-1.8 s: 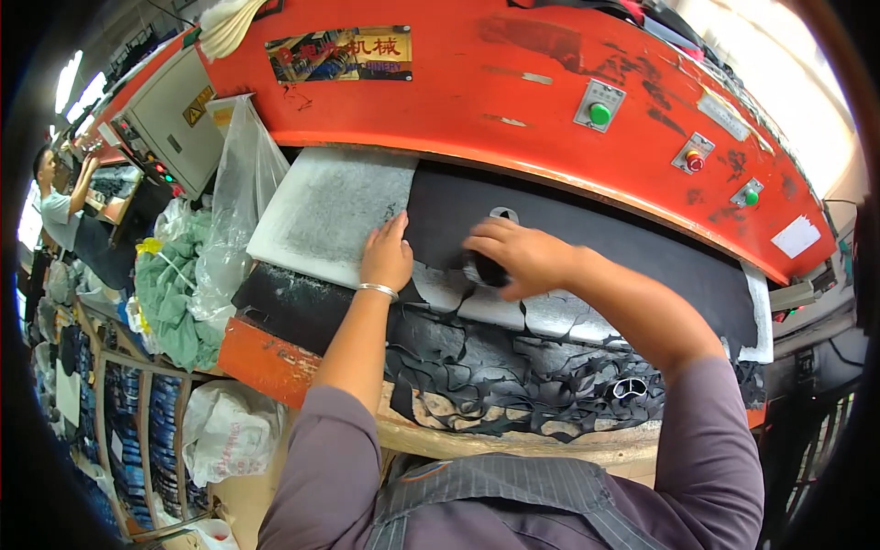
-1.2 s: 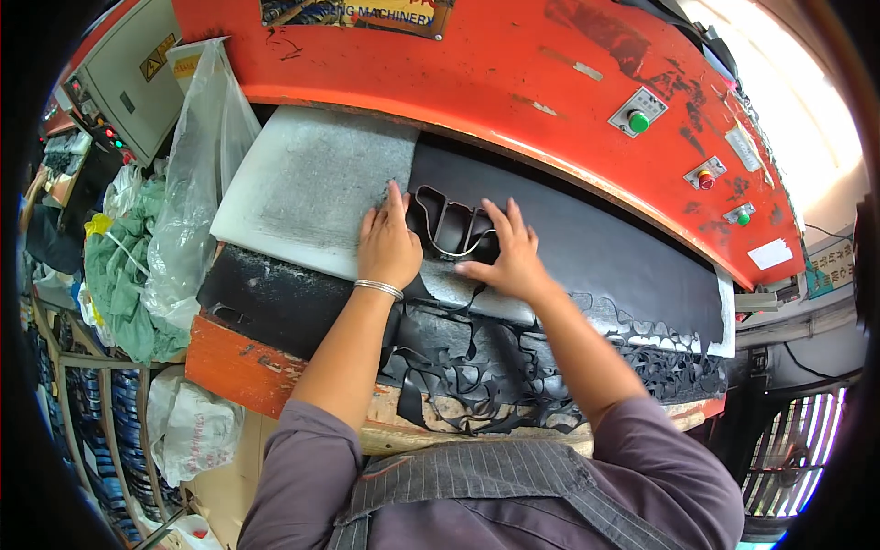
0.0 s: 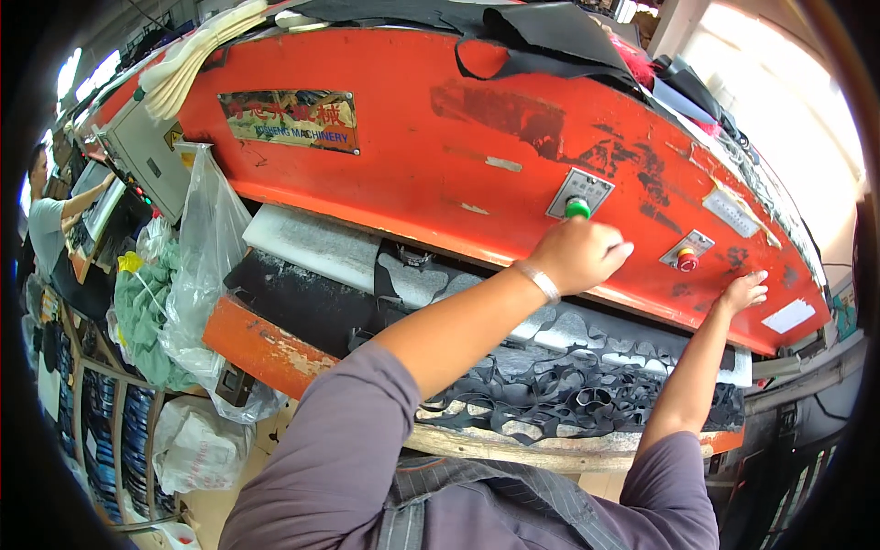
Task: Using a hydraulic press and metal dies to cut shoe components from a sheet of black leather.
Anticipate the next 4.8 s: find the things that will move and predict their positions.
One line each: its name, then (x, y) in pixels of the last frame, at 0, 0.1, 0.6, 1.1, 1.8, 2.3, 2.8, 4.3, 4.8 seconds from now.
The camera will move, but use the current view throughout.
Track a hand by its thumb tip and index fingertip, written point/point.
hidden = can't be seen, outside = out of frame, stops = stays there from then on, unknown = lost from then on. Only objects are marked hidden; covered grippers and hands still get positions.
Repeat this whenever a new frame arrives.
large metal cutting die: (414, 254) (414, 255) (412, 256) (411, 257) (468, 246) (468, 246) hidden (492, 236) (519, 265)
sliding press table with white board and wooden handle: (488, 346) (488, 346) (476, 351) (464, 346) (480, 352) stops
left hand: (626, 251)/(611, 256) (613, 226)/(592, 235) (402, 414)/(389, 416) (392, 414)/(382, 416) (436, 273)/(431, 232) (431, 270)/(430, 234) (537, 238)/(533, 221) (372, 399)/(382, 372) (480, 277)/(477, 238)
right hand: (761, 271)/(765, 287) (757, 262)/(763, 282) (680, 253)/(696, 237) (401, 251)/(405, 248) (483, 260)/(507, 245) (483, 282)/(501, 253) (728, 254)/(736, 253) (501, 223)/(506, 220) (538, 285)/(560, 278)

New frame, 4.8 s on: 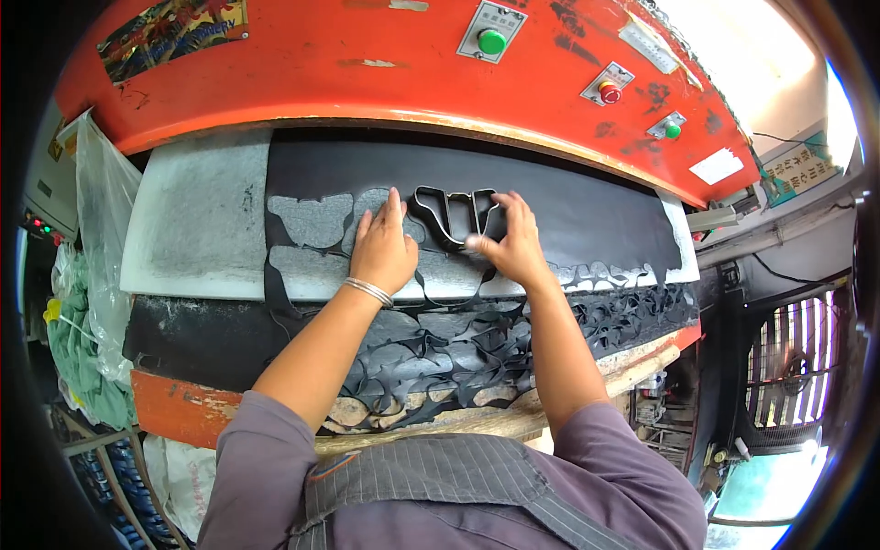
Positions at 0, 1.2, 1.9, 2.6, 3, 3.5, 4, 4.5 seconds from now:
large metal cutting die: (455, 216) (501, 268) (501, 268) (489, 203) (520, 216) (527, 221) (567, 255) (566, 232)
sliding press table with white board and wooden handle: (433, 300) (433, 300) (418, 290) (444, 302) (444, 302) (444, 302) (444, 302) (445, 290)
left hand: (404, 235)/(389, 188) (546, 164)/(524, 175) (462, 427)/(454, 425) (446, 292)/(445, 254) (457, 261)/(449, 210) (451, 263)/(441, 211) (538, 133)/(521, 140) (494, 414)/(480, 414)
right hand: (477, 228)/(500, 213) (719, 183)/(734, 192) (509, 371)/(495, 354) (490, 186)/(490, 183) (521, 232)/(526, 209) (511, 252)/(529, 215) (706, 166)/(723, 173) (513, 428)/(505, 400)

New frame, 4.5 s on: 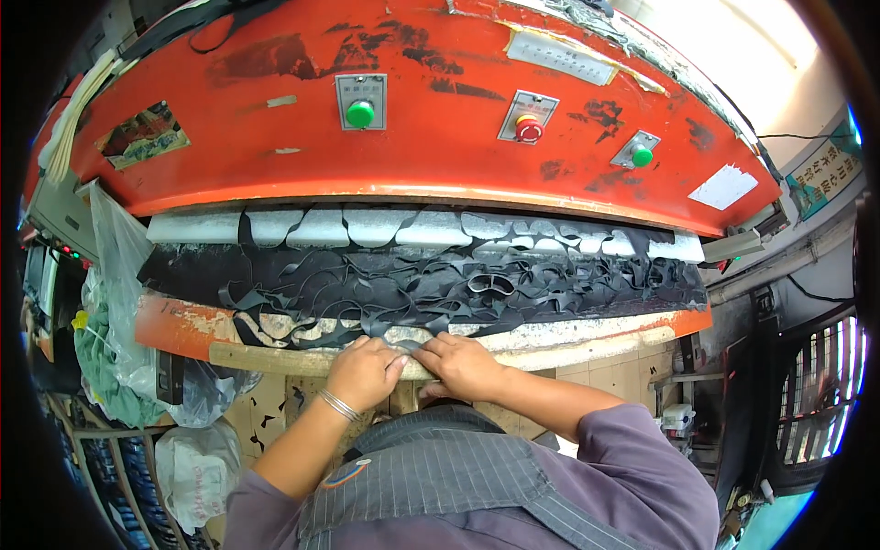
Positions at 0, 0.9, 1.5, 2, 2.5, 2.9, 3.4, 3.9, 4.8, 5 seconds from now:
large metal cutting die: (445, 179) (462, 161) (482, 188) (481, 191) (491, 203) (491, 203) (491, 203) (466, 281) (458, 353) (439, 271)
sliding press table with white board and wooden handle: (426, 279) (430, 281) (430, 281) (430, 281) (430, 281) (439, 286) (439, 277) (349, 298) stops
stack of cut black leather pieces: hidden hidden hidden hidden hidden hidden hidden hidden (427, 412) (381, 480)
left hand: (403, 359)/(394, 361) (390, 262)/(393, 251) (447, 218)/(441, 176) (440, 219)/(431, 178) (373, 130)/(363, 150) (449, 369)/(442, 369) (455, 373)/(446, 372) (457, 317)/(434, 288) (376, 442)/(385, 419) (366, 510)/(365, 496)
right hand: (431, 386)/(421, 352) (478, 164)/(484, 162) (480, 234)/(513, 204) (476, 231)/(511, 200) (627, 132)/(668, 126) (471, 393)/(462, 357) (478, 280)/(481, 242) (478, 309)/(462, 253) (467, 367)/(439, 331) (435, 277)/(441, 250)

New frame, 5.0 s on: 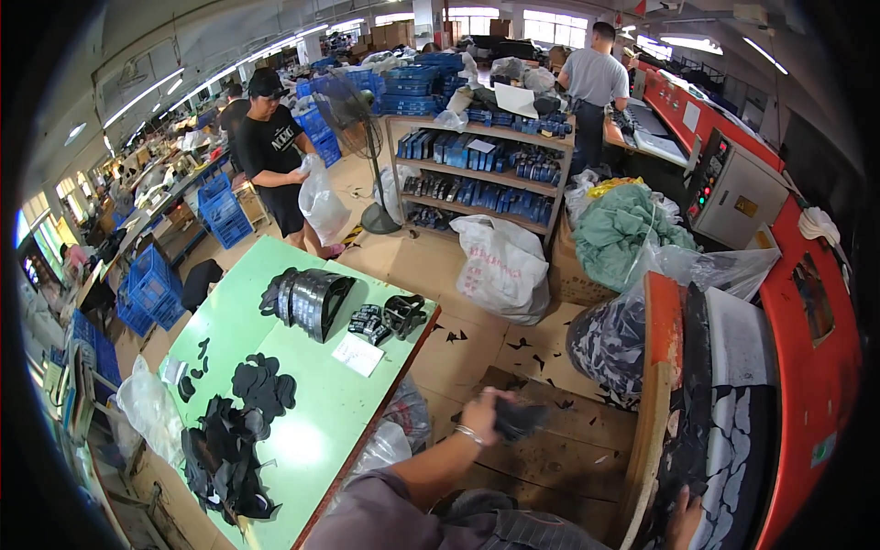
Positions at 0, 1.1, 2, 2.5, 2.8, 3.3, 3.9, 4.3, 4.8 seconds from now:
large metal cutting die: (692, 492) (712, 538) outside outside outside outside outside outside outside
sliding press table with white board and wooden handle: (705, 426) (705, 426) (705, 426) (705, 426) (705, 426) (672, 527) (688, 529) (687, 543) (687, 543)
left hand: (487, 389)/(503, 395) (654, 347)/(656, 338) (685, 533)/(708, 522) (687, 532)/(706, 522) (788, 427)/(783, 425) (631, 545)/(632, 539) outside outside outside/(705, 548)
right hand: (686, 491)/(692, 496) outside outside outside unknown

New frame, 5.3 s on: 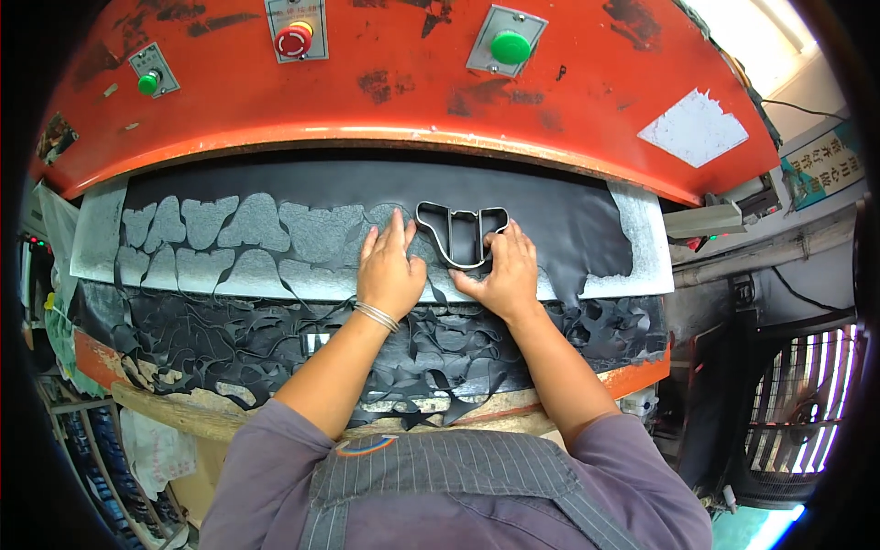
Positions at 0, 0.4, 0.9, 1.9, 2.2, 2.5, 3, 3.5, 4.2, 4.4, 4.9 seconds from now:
large metal cutting die: (462, 234) (459, 245) (459, 241) (461, 236) (503, 236) (513, 247) (516, 252) (509, 248) (509, 248) (509, 248) (526, 227)
sliding press table with white board and wooden handle: (357, 302) (357, 302) (355, 331) (374, 311) (374, 311) (374, 311) (374, 311) (374, 311) (370, 301) (378, 299) (401, 304)
left hand: (412, 257)/(389, 210) (175, 169)/(184, 159) (348, 374)/(340, 375) (436, 298)/(429, 276) (470, 283)/(456, 234) (480, 286)/(466, 245) (480, 284)/(469, 249) (144, 187)/(109, 188) (419, 424)/(419, 414) (417, 422)/(414, 412) (453, 319)/(453, 302)
right hand: (455, 273)/(485, 242) (485, 210)/(537, 157) (438, 427)/(447, 385) (457, 223)/(448, 208) (516, 241)/(533, 230) (526, 280)/(544, 241) (529, 278)/(544, 246) (487, 203)/(527, 158) (441, 430)/(445, 405) (450, 419)/(449, 400) (511, 202)/(502, 188)

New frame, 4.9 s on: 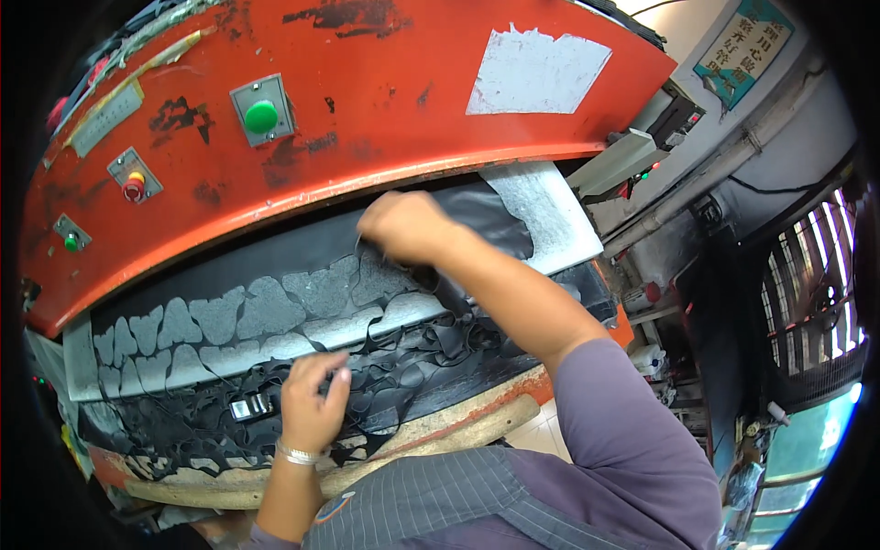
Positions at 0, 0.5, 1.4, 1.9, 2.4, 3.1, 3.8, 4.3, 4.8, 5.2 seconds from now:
large metal cutting die: (406, 258) (450, 250) (468, 259) (468, 259) (468, 259) (462, 249) (515, 243) (513, 247) (510, 250) (523, 262)
sliding press table with white board and wooden handle: (337, 351) (337, 351) (337, 351) (337, 351) (343, 346) (362, 358) stops
left hand: (346, 376)/(343, 360) (413, 287)/(386, 249) (182, 275)/(151, 270) (173, 384)/(170, 376) (392, 442)/(384, 443) (416, 360)/(408, 368) (482, 293)/(472, 268) (479, 294)/(470, 277) (474, 293)/(459, 265) (140, 317)/(118, 320)
right hand: (388, 237)/(375, 227) (466, 272)/(474, 230) (404, 301)/(411, 238) (343, 384)/(345, 338) (432, 443)/(424, 427) (440, 272)/(443, 237) (519, 275)/(515, 223) (519, 282)/(525, 235) (517, 280)/(527, 235) (429, 306)/(438, 261)

